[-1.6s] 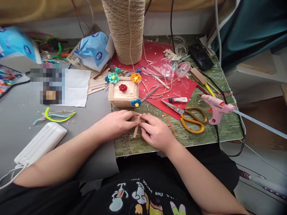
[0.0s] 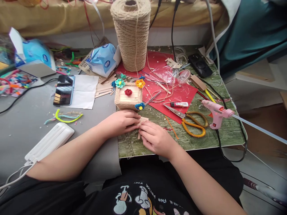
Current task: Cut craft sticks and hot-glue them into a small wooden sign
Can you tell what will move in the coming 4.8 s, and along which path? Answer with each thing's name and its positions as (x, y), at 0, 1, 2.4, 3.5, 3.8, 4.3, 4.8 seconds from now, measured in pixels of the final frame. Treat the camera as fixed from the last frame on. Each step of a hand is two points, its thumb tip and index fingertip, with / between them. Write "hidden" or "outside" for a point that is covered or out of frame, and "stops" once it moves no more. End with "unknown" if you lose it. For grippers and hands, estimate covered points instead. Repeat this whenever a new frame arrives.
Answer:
wooden craft stick with pointed tip: (139, 134) (138, 131) (138, 131) (139, 129) stops
left hand: (138, 127)/(141, 123) (138, 127)/(141, 122) (137, 127)/(137, 126) (138, 128)/(140, 127) (138, 128)/(138, 128) (136, 129)/(140, 128) (136, 128)/(140, 127)
right hand: (144, 137)/(136, 135) (145, 133)/(137, 127) (147, 132)/(137, 127) (141, 132)/(138, 127) (139, 133)/(138, 123) (139, 133)/(138, 126) (140, 133)/(138, 123)

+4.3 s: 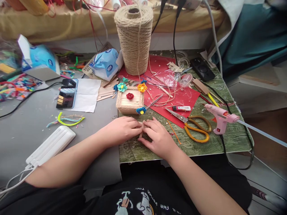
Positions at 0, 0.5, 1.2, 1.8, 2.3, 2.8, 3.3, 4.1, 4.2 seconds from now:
wooden craft stick with pointed tip: (141, 132) (142, 133) (143, 131) (143, 131) (143, 131) (155, 127) (157, 123) stops
right hand: (141, 138)/(140, 130) (141, 138)/(140, 128) (143, 137)/(141, 127) (142, 137)/(141, 128) (142, 137)/(141, 129) (157, 133)/(155, 130) (151, 133)/(148, 129) (152, 134)/(147, 133) (152, 134)/(148, 133)

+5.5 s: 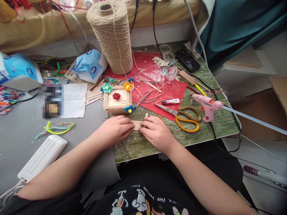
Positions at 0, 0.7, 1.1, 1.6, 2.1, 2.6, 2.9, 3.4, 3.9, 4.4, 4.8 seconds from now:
right hand: (143, 131)/(138, 131) (142, 131)/(137, 130) (142, 130)/(140, 131) (142, 130)/(139, 130) (142, 130)/(138, 125) (147, 128)/(140, 123) (142, 131)/(137, 124) (141, 131)/(136, 127) (141, 130)/(136, 128) stops

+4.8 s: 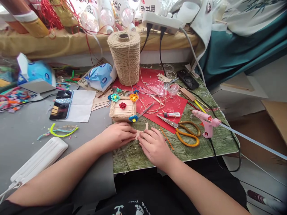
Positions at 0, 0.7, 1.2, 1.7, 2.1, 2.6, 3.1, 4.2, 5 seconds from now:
pink hot glue gun: (207, 122) (207, 122) (207, 122) (207, 122) (207, 122) (208, 121) hidden (151, 139) (151, 140)
right hand: (142, 144)/(137, 138) (143, 143)/(137, 138) (144, 144)/(137, 138) (144, 143)/(137, 137) (174, 145)/(175, 144) (210, 136)/(222, 132) unknown

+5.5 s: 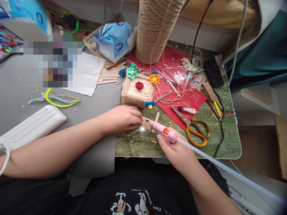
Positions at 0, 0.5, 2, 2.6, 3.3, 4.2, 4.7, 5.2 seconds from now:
pink hot glue gun: (164, 131) (164, 131) (164, 133) (164, 134) (164, 134) (166, 127) (185, 128) (190, 122)
right hand: (159, 136)/(157, 136) (159, 135)/(157, 132) (160, 137)/(157, 137) (160, 139)/(159, 140) (160, 138)/(164, 144) (162, 133)/(155, 127) (176, 132)/(173, 119) (184, 127)/(184, 124)

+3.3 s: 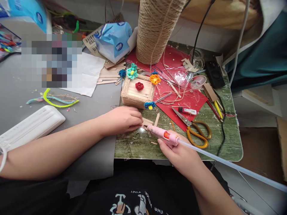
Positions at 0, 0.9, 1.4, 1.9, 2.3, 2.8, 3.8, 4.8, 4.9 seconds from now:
wooden craft stick with pointed tip: (157, 120) (157, 120) (157, 120) (157, 120) (157, 120) (157, 120) (157, 129) stops
pink hot glue gun: (165, 136) (167, 128) (186, 129) (192, 124) (192, 125) (194, 124) stops
right hand: (160, 140)/(164, 146) (162, 134)/(155, 128) (177, 133)/(174, 121) (185, 128)/(185, 126) (183, 129)/(186, 131) (186, 126)/(189, 131) (155, 139)/(156, 122) (155, 139)/(153, 117) (154, 139)/(154, 118)

